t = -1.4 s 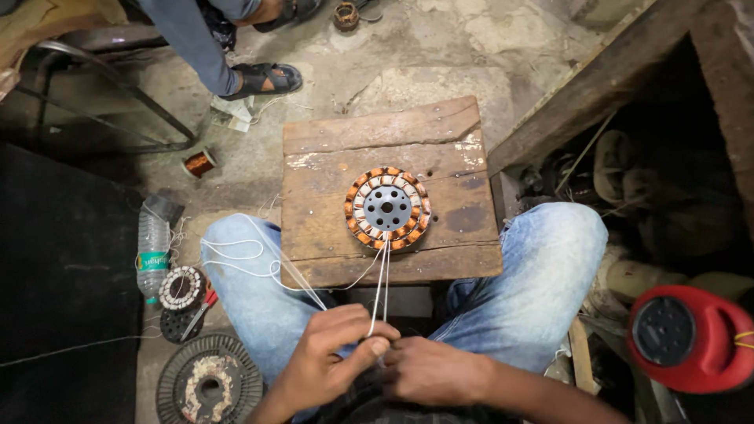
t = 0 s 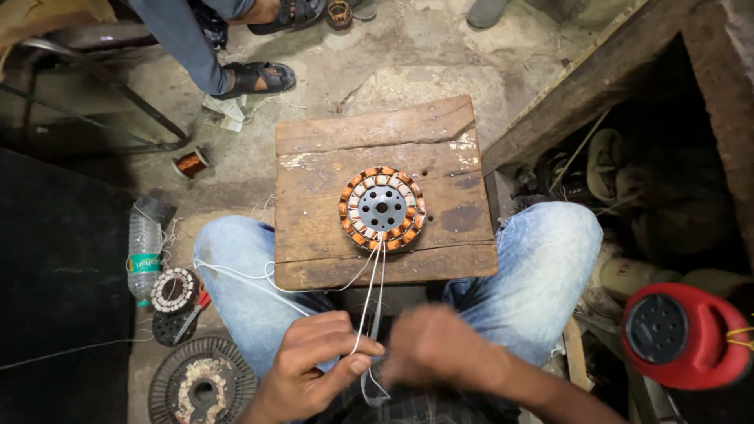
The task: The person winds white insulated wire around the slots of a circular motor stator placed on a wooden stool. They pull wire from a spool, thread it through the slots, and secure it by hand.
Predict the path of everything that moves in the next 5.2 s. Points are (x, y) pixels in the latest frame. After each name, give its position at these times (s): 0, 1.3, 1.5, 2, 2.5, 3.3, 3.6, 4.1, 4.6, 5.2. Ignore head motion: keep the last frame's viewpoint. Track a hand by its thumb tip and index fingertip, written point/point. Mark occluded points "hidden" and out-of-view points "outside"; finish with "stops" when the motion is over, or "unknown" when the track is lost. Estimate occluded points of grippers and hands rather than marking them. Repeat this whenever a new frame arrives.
white insulated wire: (363, 320) (373, 318) (369, 317) (383, 312) (391, 333) (389, 292) (397, 289) (392, 283) (389, 270) (390, 258)
left hand: (372, 359)/(373, 349) (380, 361)/(382, 351) (379, 364)/(381, 353) (395, 359)/(406, 354) (378, 251)/(382, 236) (376, 254)/(380, 240) (369, 220)/(368, 191) (377, 240)/(376, 221) (383, 248)/(375, 220) (387, 259)/(387, 228)
right hand: (389, 370)/(399, 357) (393, 289)/(404, 278) (376, 313)/(364, 306) (388, 277)/(391, 263) outside (390, 264)/(389, 251) (399, 251)/(396, 243) (392, 217)/(399, 211) (388, 194)/(395, 188) (395, 183)/(399, 174)

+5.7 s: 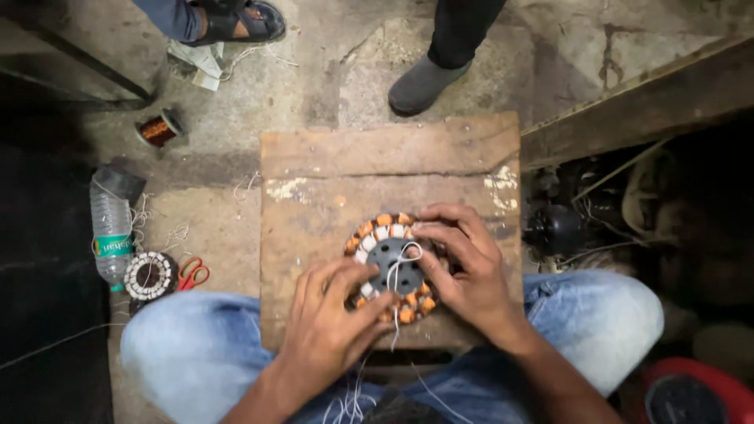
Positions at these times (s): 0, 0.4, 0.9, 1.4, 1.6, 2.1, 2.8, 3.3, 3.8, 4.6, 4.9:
white insulated wire: (395, 306) (392, 303) (389, 294) (410, 330) (408, 323) (407, 343) (381, 347) (390, 370) (383, 372) (333, 330) (305, 303)
left hand: (388, 327)/(388, 298) (384, 301)/(385, 269) (381, 300)/(381, 266) (383, 300)/(383, 268) (385, 299)/(385, 267) (381, 304)/(385, 274) (375, 301)/(379, 275) (380, 353)/(384, 337) (375, 394)/(361, 345) (354, 418)/(353, 362) (121, 328)/(134, 319)
right hand: (414, 253)/(418, 235) (436, 292)/(435, 302) (389, 309)/(394, 299) (450, 418)/(453, 407) (411, 324)/(426, 301) (417, 358)/(412, 352) (390, 360)/(392, 368) (398, 401)/(406, 392) (450, 376)/(449, 376) (380, 402)/(385, 390) (511, 288)/(513, 277)

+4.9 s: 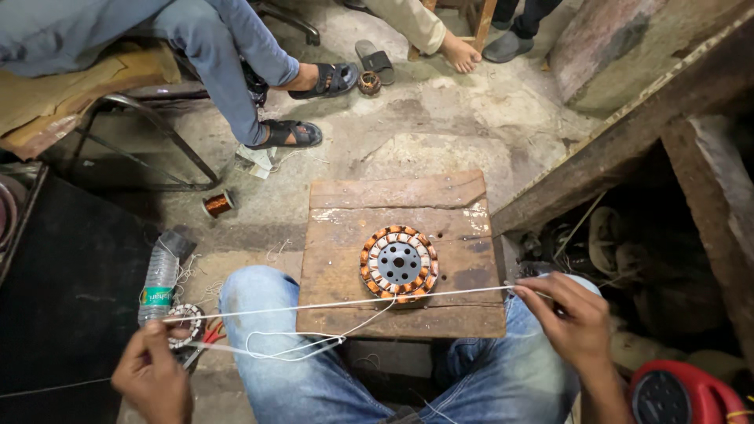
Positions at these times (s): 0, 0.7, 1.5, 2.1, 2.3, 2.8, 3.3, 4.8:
white insulated wire: (330, 306) (323, 307) (315, 305) (295, 323) (306, 313) (294, 322) (308, 308) (306, 334)
left hand: (170, 325)/(180, 320) (133, 313)/(163, 310) (164, 301)/(189, 308) (399, 370)/(390, 363) (237, 314)/(247, 300) (384, 364)/(384, 352) (352, 334)/(339, 305) (396, 401)/(407, 393)
right hand: (506, 295)/(506, 286) (481, 303)/(484, 293) (475, 318)/(476, 307) (413, 371)/(414, 360) (478, 324)/(478, 311) (417, 353)/(422, 343) (433, 348)/(432, 338) (511, 291)/(504, 276)

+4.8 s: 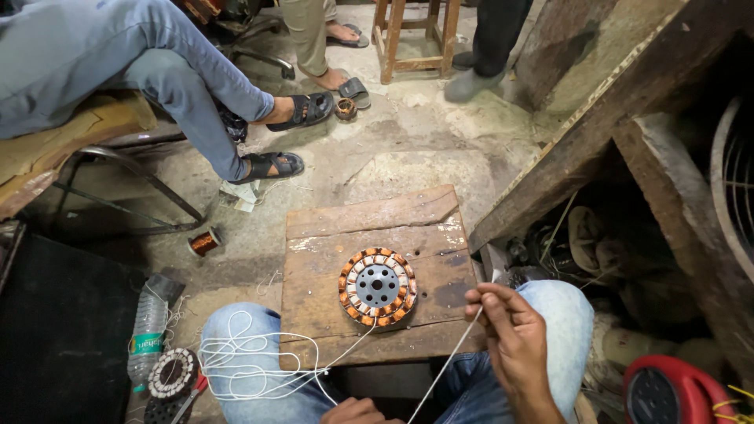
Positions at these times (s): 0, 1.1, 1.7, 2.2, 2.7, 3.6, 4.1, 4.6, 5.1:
white insulated wire: (289, 367) (271, 365) (267, 363) (266, 364) (271, 378) (266, 363) (259, 365) (286, 372) (289, 361)
left hand: outside/(399, 418) (369, 375)/(369, 362) (371, 366)/(369, 352) (383, 372)/(384, 359) (383, 366)/(383, 371) (358, 343)/(355, 337) (345, 335)/(343, 326) (319, 223)/(311, 193) (238, 1)/outside
right hand: (487, 303)/(480, 289) (448, 359)/(446, 337) (406, 377)/(405, 357) (408, 375)/(416, 365) (417, 359)/(422, 354) (397, 289)/(398, 284) (386, 280)/(394, 274) (388, 285)/(395, 281) (391, 286)/(395, 282)

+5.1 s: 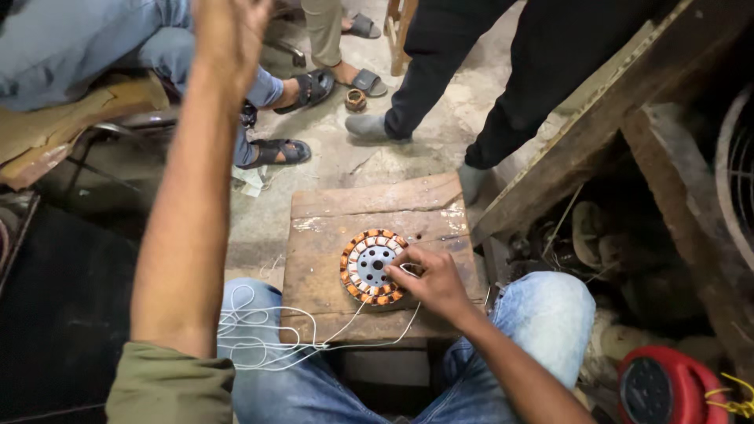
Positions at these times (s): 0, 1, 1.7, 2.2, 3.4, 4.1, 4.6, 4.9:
white insulated wire: (289, 336) (265, 336) (256, 337) (253, 338) (255, 342) (315, 365) (329, 355) (367, 357)
left hand: outside (360, 287)/(360, 261) (358, 319)/(354, 290) (358, 320)/(354, 292) (370, 325)/(367, 313) (380, 405)/(381, 405) (328, 372)/(349, 376) (361, 396)/(358, 391)
right hand: (389, 268)/(394, 264) (392, 259)/(394, 254) (389, 253)/(394, 253) (381, 261)/(385, 258) (376, 283)/(380, 273) (386, 401)/(371, 384) (425, 388)/(416, 388) outside/(496, 423)

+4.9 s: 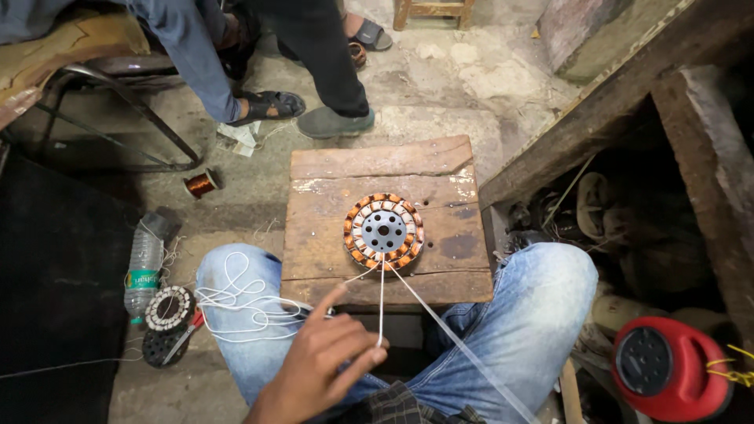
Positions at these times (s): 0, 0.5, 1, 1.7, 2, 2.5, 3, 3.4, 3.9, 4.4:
left hand: (378, 354)/(374, 350) (391, 386)/(395, 371) (382, 382)/(387, 374) (387, 383)/(388, 368) (387, 382)/(387, 374) (388, 375)/(390, 368) (382, 361)/(386, 355) (393, 366)/(393, 359) (391, 367)/(393, 359) (385, 364)/(386, 358)
right hand: (521, 412)/(507, 383) (393, 347)/(387, 339) (381, 297)/(391, 283) (369, 350)/(370, 337) (393, 331)/(404, 320) (408, 360)/(405, 348) (395, 366)/(395, 353) (374, 322)/(379, 307) (381, 296)/(392, 288) (396, 311)/(405, 302)

